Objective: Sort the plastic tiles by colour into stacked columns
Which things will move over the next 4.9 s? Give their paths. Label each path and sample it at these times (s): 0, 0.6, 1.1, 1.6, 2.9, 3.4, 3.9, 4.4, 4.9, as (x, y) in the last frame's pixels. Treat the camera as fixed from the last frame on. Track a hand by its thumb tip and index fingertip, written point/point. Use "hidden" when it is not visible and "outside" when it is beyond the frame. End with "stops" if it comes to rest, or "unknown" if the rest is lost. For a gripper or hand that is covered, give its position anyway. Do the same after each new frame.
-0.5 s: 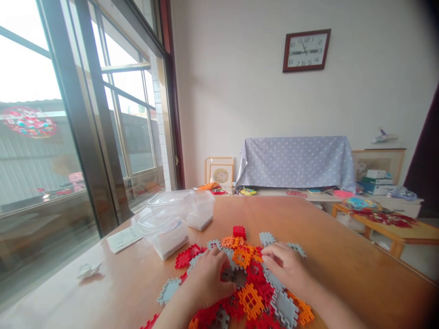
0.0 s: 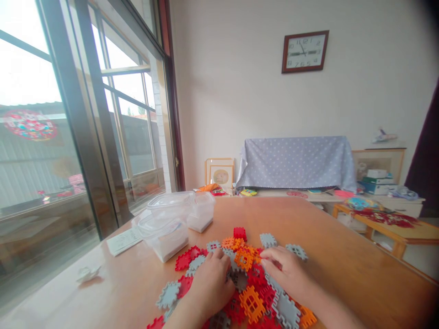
grey window tile: hidden hidden (229, 259) (247, 269) (256, 263) (259, 265) (255, 258) (259, 263) (297, 247)
grey window tile: hidden hidden hidden (239, 276) (249, 286) (249, 288) (250, 288) (255, 292) (244, 275)
left hand: (226, 283)/(230, 276) (220, 263)/(225, 267) (223, 251)/(224, 250) (244, 258)/(238, 251) (253, 271)/(249, 266) (254, 269)/(248, 269) (252, 267)/(246, 269) (258, 273)/(253, 271) (246, 260)/(242, 260)
right hand: (265, 261)/(261, 263) (265, 261)/(261, 262) (263, 262)/(258, 260) (258, 287)/(246, 254) (260, 276)/(251, 242) (260, 278)/(251, 249) (259, 274)/(253, 242) (265, 277)/(256, 251) (303, 253)/(298, 238)

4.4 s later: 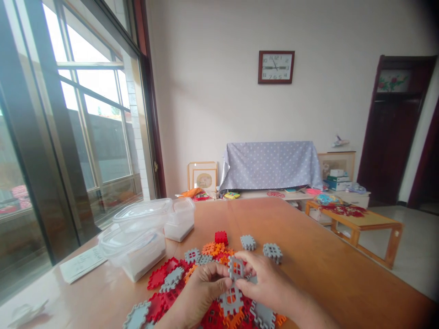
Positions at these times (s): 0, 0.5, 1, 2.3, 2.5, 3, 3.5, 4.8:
grey window tile: (236, 269) (274, 247) (272, 248) (271, 249) (271, 249) (271, 249) hidden hidden
grey window tile: (231, 301) (221, 285) (220, 284) (227, 269) (228, 278) (230, 270) (275, 240) (271, 250)
left hand: (234, 280)/(231, 278) (223, 268)/(220, 268) (222, 267)/(220, 267) (229, 278)/(226, 269) (226, 270)/(224, 278) (230, 277)/(223, 276) (215, 258)/(214, 264) (207, 254)/(204, 260)
right hand: (242, 282)/(234, 257) (279, 252)/(274, 238) (276, 256)/(270, 240) (238, 270)/(231, 256) (240, 271)/(229, 260) (232, 286)/(225, 258) (279, 247)/(272, 230) (267, 246)/(260, 236)

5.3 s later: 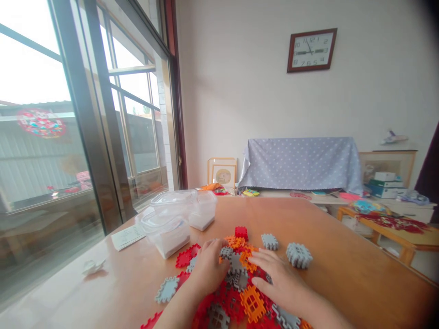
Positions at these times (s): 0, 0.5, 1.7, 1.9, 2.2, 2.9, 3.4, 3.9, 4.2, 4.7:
grey window tile: (215, 243) (215, 243) (223, 251) (218, 246) (214, 245) (216, 246) (214, 246) (235, 244) (253, 264) (284, 244)
left hand: (223, 263)/(229, 248) (222, 266)/(227, 262) (219, 246)/(220, 246) (214, 250)/(217, 249) (202, 248)/(207, 242) (211, 253)/(214, 252) (206, 253)/(210, 242) (233, 250)/(229, 250) (254, 270)/(246, 264) (247, 257)/(243, 255)
right hand: (256, 280)/(249, 260) (258, 278)/(255, 272) (258, 266)/(249, 253) (259, 261)/(253, 255) (260, 266)/(260, 248) (259, 267)/(254, 254) (259, 265)/(254, 255) (258, 265)/(254, 242) (256, 280)/(247, 252) (281, 251)/(276, 235)

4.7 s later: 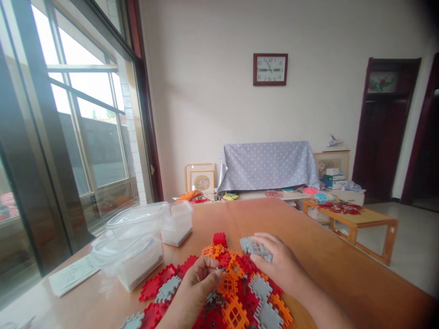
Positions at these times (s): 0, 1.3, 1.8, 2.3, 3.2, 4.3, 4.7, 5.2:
grey window tile: (259, 249) (272, 247) stops
grey window tile: hidden hidden hidden hidden hidden (201, 273) (200, 273) (220, 275)
left hand: (223, 272)/(220, 269) (216, 264)/(212, 270) (217, 266)/(213, 271) (217, 267)/(212, 273) (216, 264)/(212, 270) (198, 287)/(203, 273) (200, 285)/(201, 268) (229, 291)/(223, 258)
right hand: (257, 256)/(251, 240) (280, 268)/(280, 276) unknown

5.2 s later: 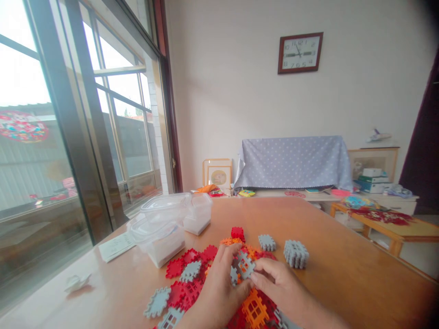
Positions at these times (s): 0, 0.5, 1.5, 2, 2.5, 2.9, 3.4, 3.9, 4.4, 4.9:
grey window tile: (244, 266) (253, 270) (291, 240) (298, 241) (297, 245) stops
solid grey tile: hidden hidden hidden hidden hidden (235, 268) (227, 257) (232, 267) (225, 258) (225, 258)
orange window tile: (254, 309) (254, 309) (254, 309) (254, 309) (254, 309) (254, 309) (253, 307) (253, 291) (256, 292) (257, 277)
left hand: (249, 282)/(243, 250) (248, 266)/(244, 273) (239, 258)/(235, 261) (239, 258)/(235, 263) (236, 253)/(231, 259) (237, 278)/(243, 265) (233, 285)/(241, 272) (230, 292)/(242, 274) (234, 298)/(243, 277) (239, 283)/(242, 281)
right hand: (252, 276)/(260, 288) (258, 267)/(252, 251) (292, 247)/(289, 232) (303, 249)/(299, 236) (304, 245)/(299, 232) (279, 253)/(275, 255) (261, 322)/(246, 264) (262, 293)/(248, 278) (255, 321)/(243, 268) (258, 287)/(245, 268)

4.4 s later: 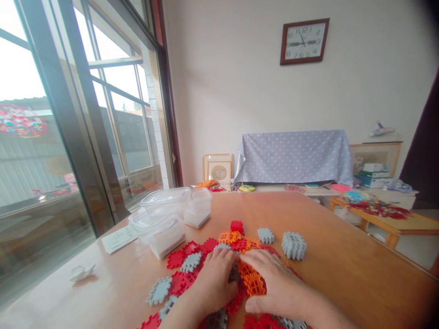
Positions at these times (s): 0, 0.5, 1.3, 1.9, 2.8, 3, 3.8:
solid grey tile: (224, 249) (223, 249) (233, 253) (229, 261) (226, 259) (226, 259) (233, 266)
orange window tile: (253, 281) (254, 268) (259, 258) (261, 283) stops
left hand: (232, 287)/(241, 267) (237, 273)/(240, 271) (228, 245)/(226, 255) (228, 243)/(222, 252) (227, 249)/(224, 245) (225, 254)/(225, 247) (236, 235)/(239, 234)
right hand: (251, 307)/(241, 259) (255, 277)/(243, 259) (254, 259)/(258, 266) (253, 261)/(251, 261) (253, 261)/(247, 246) (260, 251)/(253, 243) (329, 224)/(313, 228)

